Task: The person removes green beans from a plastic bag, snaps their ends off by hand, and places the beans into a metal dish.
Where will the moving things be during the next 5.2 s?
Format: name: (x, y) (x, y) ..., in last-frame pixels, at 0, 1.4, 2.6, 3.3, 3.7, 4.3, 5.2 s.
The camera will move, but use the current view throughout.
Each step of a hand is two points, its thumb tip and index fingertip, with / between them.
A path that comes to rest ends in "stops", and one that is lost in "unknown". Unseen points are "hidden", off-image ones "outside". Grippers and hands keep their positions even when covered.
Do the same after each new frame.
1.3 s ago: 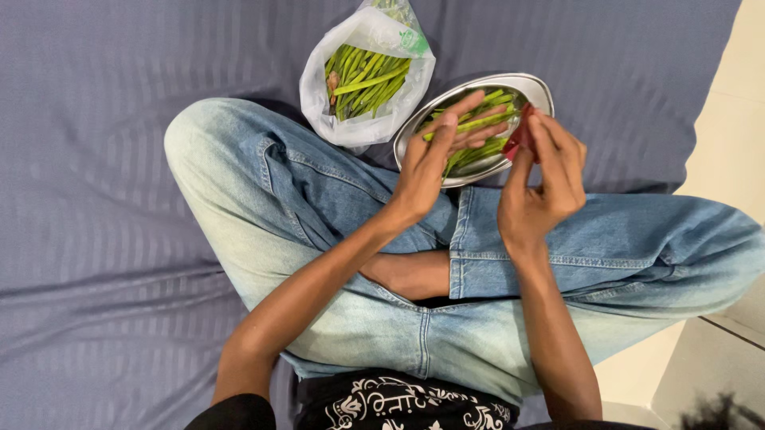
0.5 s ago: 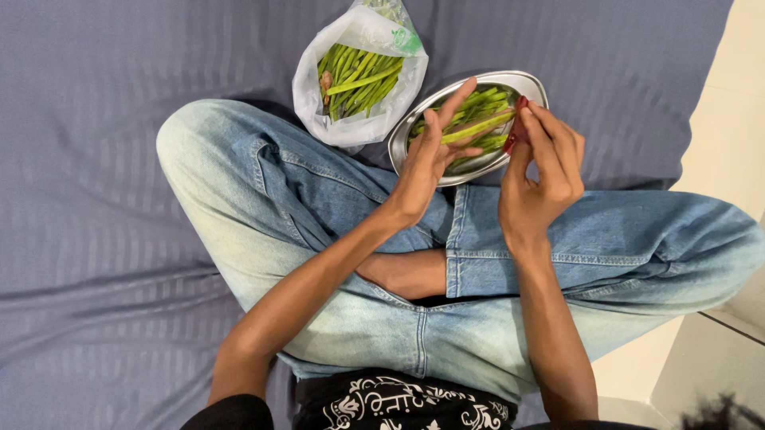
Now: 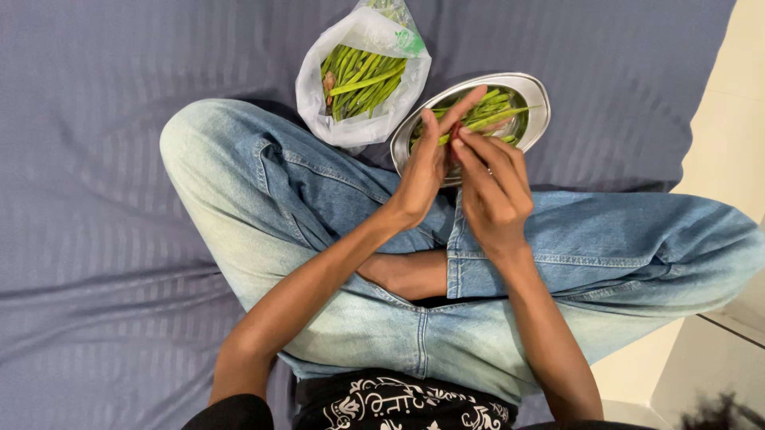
small red peeler: (457, 139) (510, 124) (489, 127) (504, 128) (513, 128) (483, 133) (509, 125)
left hand: (423, 111)/(484, 91) (422, 100)/(483, 97) (438, 119)/(498, 109) (481, 140)/(497, 116) (462, 128)/(488, 107) (461, 121)/(492, 102) (452, 113)/(484, 94)
right hand: (463, 157)/(458, 139) (511, 137)/(513, 119) (489, 147)/(487, 126) (511, 141)/(510, 118) (522, 137)/(522, 111) (493, 145)/(491, 125) (515, 138)/(515, 118)

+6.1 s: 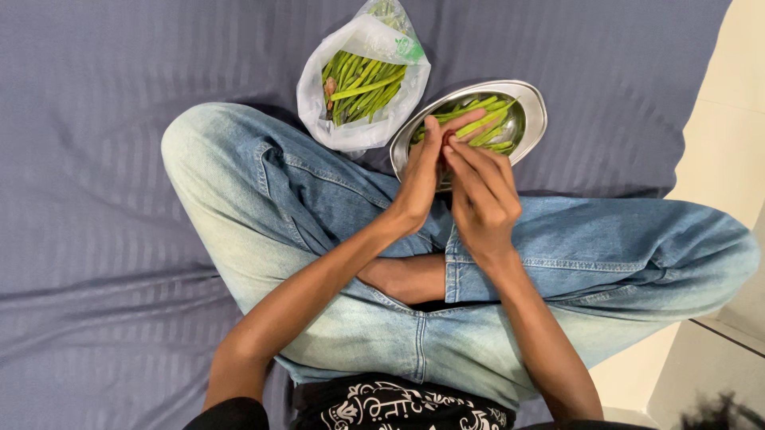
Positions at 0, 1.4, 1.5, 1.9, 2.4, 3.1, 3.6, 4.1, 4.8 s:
small red peeler: (448, 142) (469, 139) (487, 132) (512, 128) (506, 128) (480, 131) (503, 128) (525, 126) (510, 130)
green bean with thin stem: (471, 127) (474, 122) (473, 126) (478, 123) (480, 128) (482, 130) (486, 123) (489, 145) (479, 147)
left hand: (429, 118)/(483, 116) (442, 120)/(483, 109) (446, 119)/(485, 107) (457, 128)/(489, 103) (464, 131)/(490, 112) (471, 137)/(490, 119) (463, 129)/(492, 111) (488, 158)/(505, 123) (463, 156)/(482, 110)
right hand: (455, 167)/(450, 147) (475, 160)/(468, 141) (495, 150)/(492, 130) (515, 146)/(514, 125) (510, 141)/(509, 121) (486, 148)/(485, 131) (475, 157)/(470, 139) (539, 134)/(537, 110) (517, 141)/(515, 119)

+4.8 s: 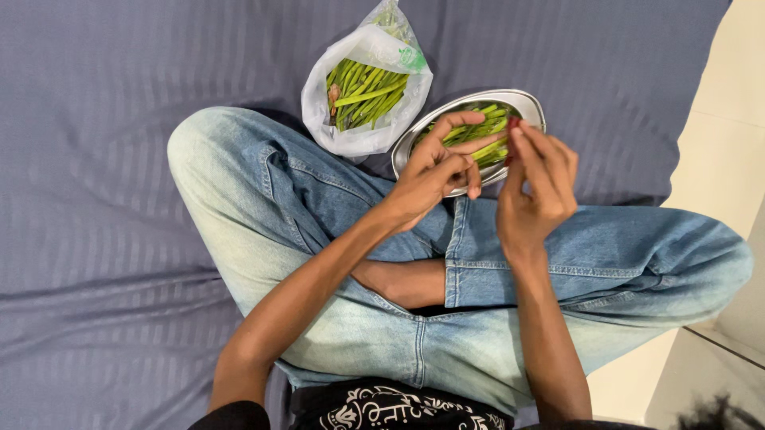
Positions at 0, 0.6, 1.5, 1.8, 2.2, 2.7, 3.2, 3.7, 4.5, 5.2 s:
small red peeler: (512, 139) (456, 151) (497, 142) (510, 139) (526, 140) (523, 138) (525, 133) (521, 141) (513, 143) (502, 137)
long curved green bean: (369, 96) (369, 96) (369, 96) (369, 96) (369, 96) (369, 96) (401, 104) (433, 112) (477, 146) (476, 141)
left hand: (465, 162)/(484, 119) (435, 117)/(480, 110) (455, 130)/(480, 107) (454, 146)/(470, 118) (453, 141)/(448, 122) (451, 159)/(443, 131) (373, 104)/(381, 91) (436, 112)/(446, 88) (467, 139)/(483, 106) (458, 130)/(482, 106)
right hand: (518, 148)/(516, 128) (466, 177)/(456, 152) (475, 167)/(463, 146) (519, 141)/(521, 120) (539, 138)/(546, 117) (534, 138)/(541, 118) (522, 140)/(535, 117) (517, 147)/(533, 127) (505, 148)/(516, 127) (501, 146)/(505, 128)

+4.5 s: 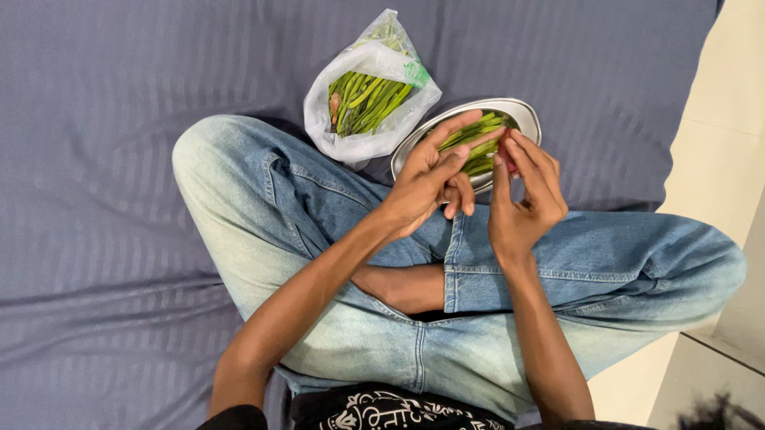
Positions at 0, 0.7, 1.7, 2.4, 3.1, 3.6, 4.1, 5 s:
small red peeler: (507, 152) (496, 146) hidden hidden (467, 152) (502, 140) (508, 141) (518, 144)
left hand: (462, 148)/(478, 116) (454, 139)/(476, 117) (447, 134)/(472, 118) (452, 140)/(475, 120) (435, 123)/(472, 113) (463, 159)/(475, 118) (451, 165)/(468, 126) (452, 159)/(468, 124)
right hand: (499, 156)/(509, 136) (496, 154)/(498, 137) (462, 185)/(451, 159) (469, 173)/(464, 151) (476, 167)/(469, 146) (506, 151)/(506, 132) (469, 177)/(460, 153) (517, 154)/(523, 134)

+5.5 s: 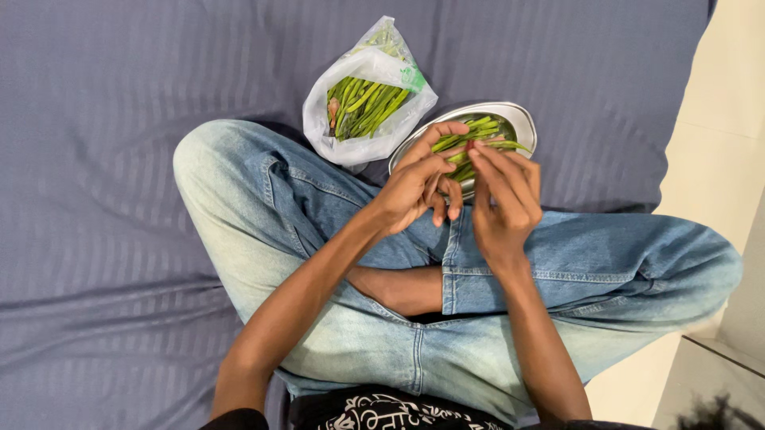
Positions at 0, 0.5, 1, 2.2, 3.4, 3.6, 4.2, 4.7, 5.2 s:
small red peeler: (472, 154) (477, 152) (482, 150) (461, 157) (464, 155) (501, 143) (482, 149) (481, 152) (519, 147)
long curved green bean: (482, 148) (477, 151) (469, 154) (479, 146) (470, 153) (467, 155) (471, 149) stops
left hand: (447, 164)/(465, 132) (445, 143)/(467, 130) (435, 131)/(468, 126) (455, 162)/(474, 133) (449, 148)/(470, 133) (443, 137)/(472, 126) (457, 151)/(472, 119) (460, 167)/(476, 132) (451, 171)/(465, 135)
right hand: (480, 167)/(474, 148) (459, 185)/(453, 160) (484, 161)/(482, 140) (464, 180)/(463, 152) (477, 181)/(468, 154) (504, 155)/(504, 136) (488, 159)/(484, 142) (484, 162)/(482, 145) (516, 151)/(522, 133)

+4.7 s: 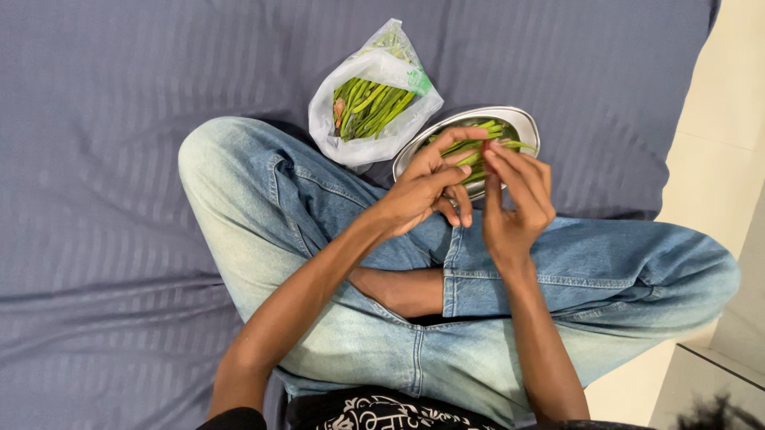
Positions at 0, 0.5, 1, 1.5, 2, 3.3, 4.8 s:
small red peeler: (486, 155) (524, 151) (497, 154) (508, 151) (448, 175) (474, 160) hidden
left hand: (466, 170)/(482, 136) (456, 173)/(470, 139) (456, 171)/(468, 138) (455, 175)/(467, 135) (438, 132)/(479, 135) (462, 157)/(485, 137) (446, 140)/(488, 144)
right hand: (489, 166)/(488, 148) (521, 154)/(528, 136) (499, 163)/(501, 147) (510, 160)/(509, 143) (459, 188)/(452, 170) (481, 174)/(477, 157) (461, 185)/(454, 166)

